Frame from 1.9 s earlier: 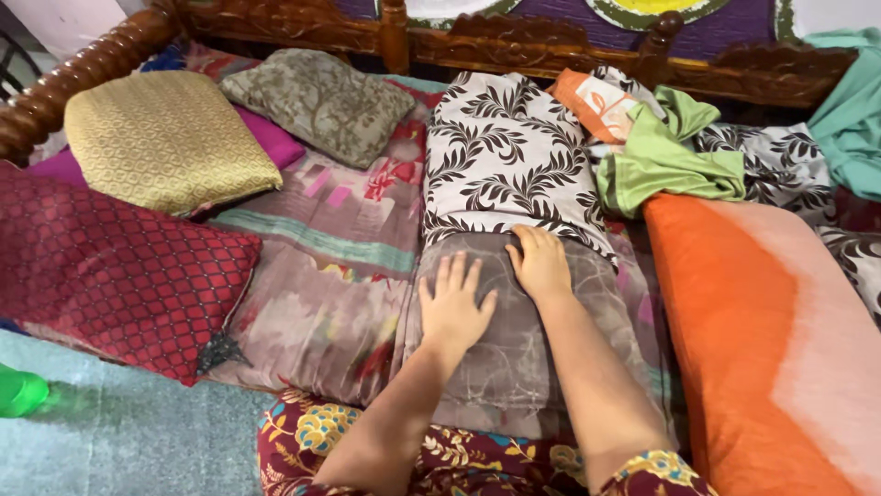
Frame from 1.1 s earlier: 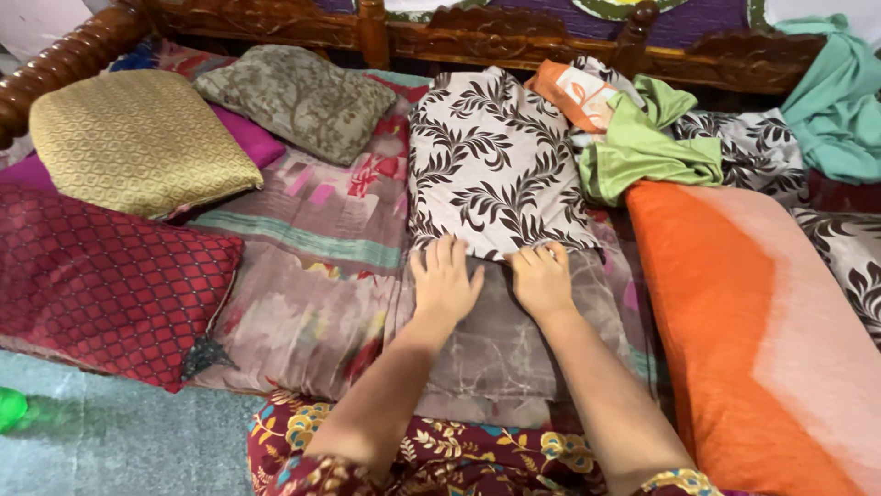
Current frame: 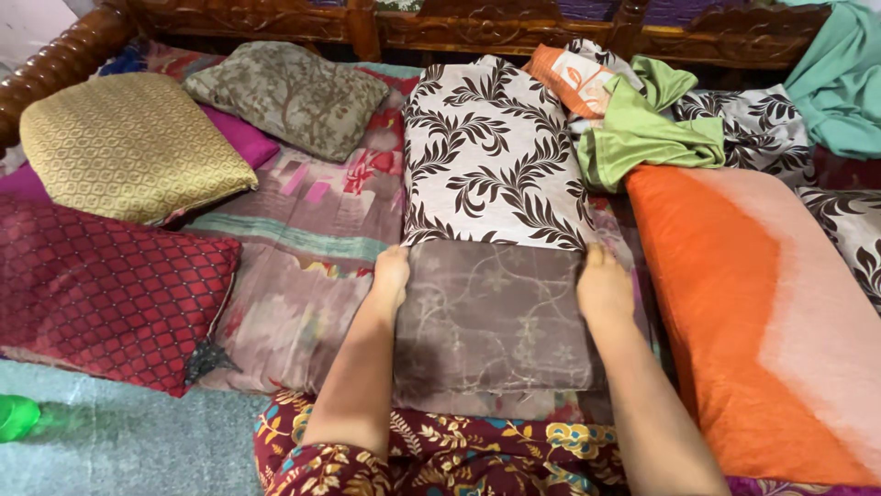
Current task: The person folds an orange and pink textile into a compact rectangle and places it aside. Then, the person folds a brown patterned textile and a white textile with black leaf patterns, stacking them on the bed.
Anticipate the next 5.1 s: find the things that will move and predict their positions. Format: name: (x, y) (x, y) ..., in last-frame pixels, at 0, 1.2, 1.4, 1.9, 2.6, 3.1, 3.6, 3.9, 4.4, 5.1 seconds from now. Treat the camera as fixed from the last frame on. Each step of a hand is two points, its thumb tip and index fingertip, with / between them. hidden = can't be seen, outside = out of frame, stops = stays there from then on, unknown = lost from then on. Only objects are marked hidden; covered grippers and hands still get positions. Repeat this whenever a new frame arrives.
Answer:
white pillowcase with dark leaf pattern: (493, 158) (485, 160) (477, 157) (493, 170) (493, 177) (500, 171) (500, 164) (503, 149) (493, 173) (494, 172)
brown patterned pillow: (496, 317) (506, 303) (498, 307) (504, 313) (495, 316) (501, 315) (481, 285) (521, 257) (488, 307) (483, 311)
left hand: (406, 246)/(415, 248) (409, 271)/(402, 266) (481, 286)/(473, 250) (563, 384)/(607, 342) (536, 360)/(575, 338) (415, 258)/(405, 242) (419, 251)/(423, 253) (454, 252)/(457, 249) (399, 272)/(389, 258) (561, 371)/(594, 320)
right hand: (576, 263)/(587, 245) (446, 304)/(449, 262) (543, 230)/(556, 203) (615, 263)/(615, 257) (601, 303)/(604, 292) (477, 356)/(488, 291) (508, 304)/(512, 277) (552, 290)/(557, 263) (446, 328)/(461, 277) (602, 288)/(609, 284)

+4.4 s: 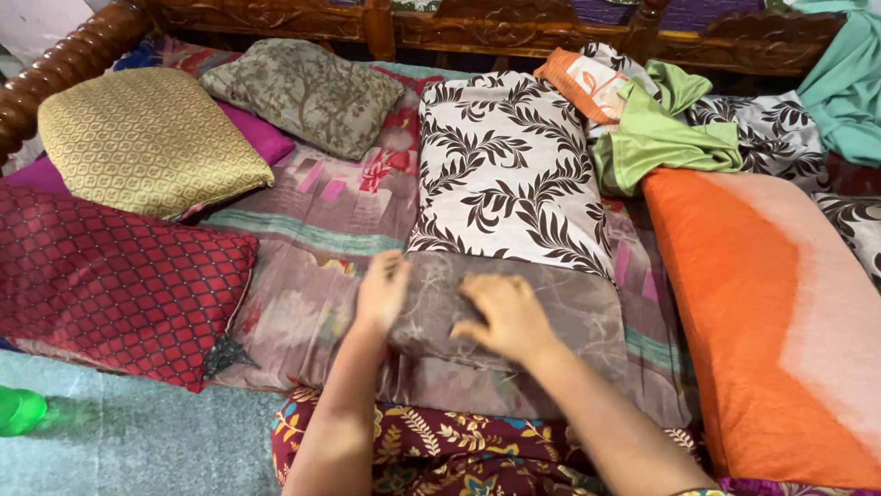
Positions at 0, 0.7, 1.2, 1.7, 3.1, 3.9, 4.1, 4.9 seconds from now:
white pillowcase with dark leaf pattern: (507, 171) (506, 170) (506, 176) (512, 177) (509, 181) (503, 186) (507, 189) (513, 189)
brown patterned pillow: (502, 306) (495, 310) (489, 306) (490, 312) (492, 299) (429, 291) (430, 294) hidden
left hand: (411, 269)/(400, 255) (573, 371)/(608, 321) (563, 316)/(572, 294) (398, 253)/(400, 241) (551, 338)/(580, 321) (559, 278)/(569, 263) (557, 310)/(562, 301) (424, 284)/(403, 247)
right hand: (459, 326)/(475, 275) (614, 288)/(620, 284) (608, 319)/(615, 319) (573, 321)/(575, 290) (610, 270)/(619, 250) (595, 341)/(603, 336) (591, 342)/(599, 339) (459, 316)/(445, 286)

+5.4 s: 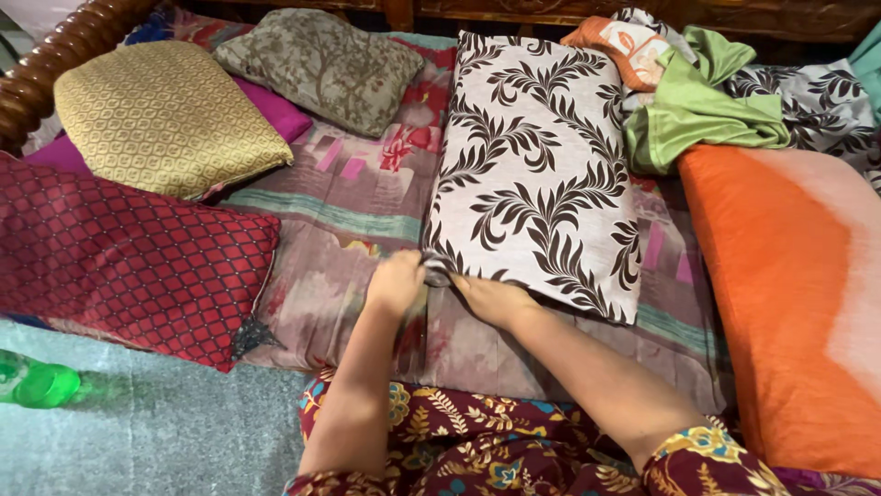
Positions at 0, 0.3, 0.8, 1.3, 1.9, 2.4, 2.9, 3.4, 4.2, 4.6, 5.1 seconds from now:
white pillowcase with dark leaf pattern: (534, 172) (535, 177) (525, 175) (547, 85) (502, 162) (507, 151) (505, 153) (501, 158) (502, 162) (509, 166) (509, 165)
brown patterned pillow: hidden hidden hidden (563, 196) (546, 264) (545, 229) (559, 241) (506, 257) (523, 267) (464, 270) hidden
left hand: (424, 268)/(419, 264) (442, 318)/(432, 314) (438, 294)/(430, 296) (482, 290)/(457, 245) (503, 288)/(507, 250) (495, 218)/(502, 205) (513, 241)/(528, 221) (585, 268)/(607, 240) (545, 320)/(535, 283) (497, 328)/(480, 292) (466, 275)/(458, 271)
right hand: (471, 291)/(456, 267) (465, 277)/(461, 260) (477, 303)/(475, 266) (585, 131)/(605, 112) (563, 272)/(550, 284) (556, 269)/(549, 247) (588, 289)/(591, 267) (614, 277)/(604, 257) (598, 249)/(592, 243) (490, 279)/(470, 257) (487, 271)/(492, 264)

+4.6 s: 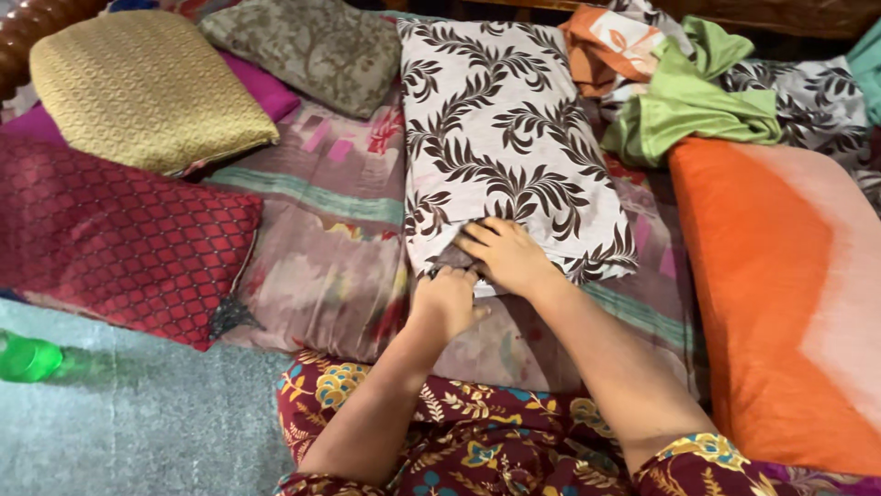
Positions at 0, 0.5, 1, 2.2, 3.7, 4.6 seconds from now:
white pillowcase with dark leaf pattern: (502, 149) (502, 148) (496, 142) (499, 150) (512, 152) (565, 104)
left hand: (486, 314)/(469, 278) (455, 260)/(447, 256) (482, 235)/(476, 212) (407, 257)/(415, 240) (493, 298)/(509, 279) (466, 279)/(463, 261)
right hand: (480, 265)/(460, 242) (477, 256)/(482, 250) (512, 247)/(517, 238) (574, 267)/(612, 246) (570, 272)/(556, 260) (675, 174)/(691, 153)

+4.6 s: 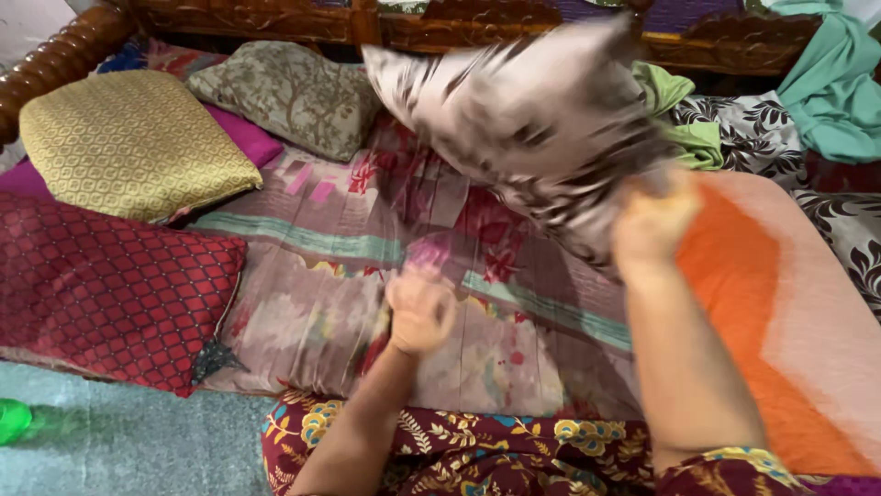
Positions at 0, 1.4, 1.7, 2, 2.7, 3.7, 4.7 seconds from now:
white pillowcase with dark leaf pattern: (530, 131) (491, 257) (487, 257) (472, 261) (488, 265) (492, 263) (475, 250)
left hand: (450, 299)/(445, 282) (440, 244)/(427, 214) (445, 242)/(428, 212) (446, 242)/(429, 213) (430, 218)/(409, 189) (355, 241)/(320, 226) (229, 277)/(291, 247)
right hand: (634, 189)/(646, 170) (447, 244)/(456, 214) (531, 218)/(554, 190) (610, 214)/(642, 199) (489, 215)/(504, 189) (499, 223)/(515, 196) (628, 232)/(634, 248)

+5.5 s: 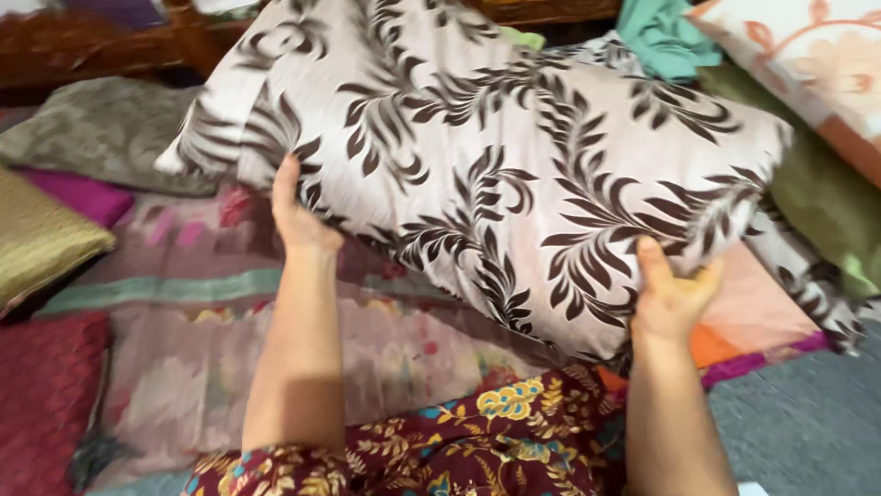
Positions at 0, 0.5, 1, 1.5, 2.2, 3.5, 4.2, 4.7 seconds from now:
white pillowcase with dark leaf pattern: (475, 172) (680, 235) (679, 240) (645, 229) stops
left hand: (290, 162)/(314, 140) (510, 114)/(488, 113) (526, 129)/(498, 115) (602, 155)/(581, 114) (680, 191)/(671, 150) (338, 280)/(305, 260) (319, 279)/(286, 257) (317, 268)/(283, 253)
right hand: (643, 241)/(695, 214) (771, 349)/(834, 348) (762, 383)/(818, 388) (783, 283)/(867, 242) (700, 243)/(732, 208) (399, 269)/(410, 220) (358, 281)/(376, 241) (373, 225)/(387, 196)

